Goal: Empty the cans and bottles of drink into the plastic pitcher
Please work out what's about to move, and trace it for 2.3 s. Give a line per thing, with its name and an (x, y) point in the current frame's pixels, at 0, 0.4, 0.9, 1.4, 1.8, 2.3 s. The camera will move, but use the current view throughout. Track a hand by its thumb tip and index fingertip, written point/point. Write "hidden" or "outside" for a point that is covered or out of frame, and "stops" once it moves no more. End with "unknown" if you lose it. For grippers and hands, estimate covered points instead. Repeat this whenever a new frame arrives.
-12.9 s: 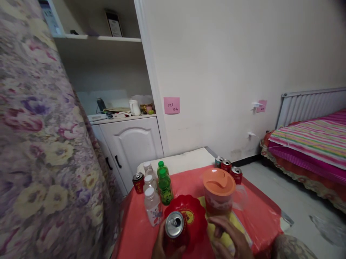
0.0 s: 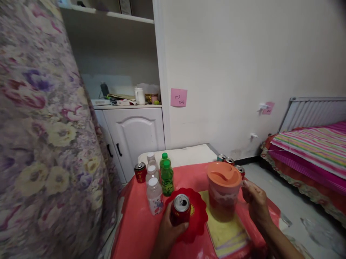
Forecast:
red soda can: (181, 210) (181, 210) (183, 210) (184, 212) (183, 210) (186, 215)
left hand: (187, 223)/(178, 200) (187, 224)/(177, 201) (189, 224)/(178, 201) (191, 226)/(181, 199) (189, 225)/(180, 200) (192, 232)/(186, 202)
right hand: (245, 182)/(249, 195) (241, 184)/(245, 196) (242, 189)/(242, 195) (243, 231)/(240, 221) (190, 236)/(192, 204) (185, 233)/(189, 204)

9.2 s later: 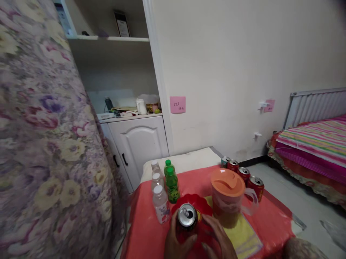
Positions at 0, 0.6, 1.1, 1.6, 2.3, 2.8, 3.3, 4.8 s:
red and black soda can: (187, 222) (188, 220) (186, 220) (187, 220) (190, 222) (192, 224) (192, 225) (195, 225)
plastic pitcher with orange lid: (227, 198) (227, 198) (228, 196) (227, 197) (233, 222) (230, 224) (229, 224) (230, 221)
left hand: (193, 234)/(181, 210) (195, 231)/(182, 209) (194, 233)/(181, 209) (193, 234)/(180, 209) (197, 237)/(184, 209) (200, 240)/(188, 210) (199, 243)/(187, 210) (201, 242)/(191, 211)
right hand: (205, 241)/(203, 218) (253, 199)/(253, 192) (247, 191)/(249, 202) (247, 189)/(253, 201) (247, 193)/(263, 205) (233, 198)/(249, 205) (229, 198)/(246, 204) (229, 198)/(247, 203)

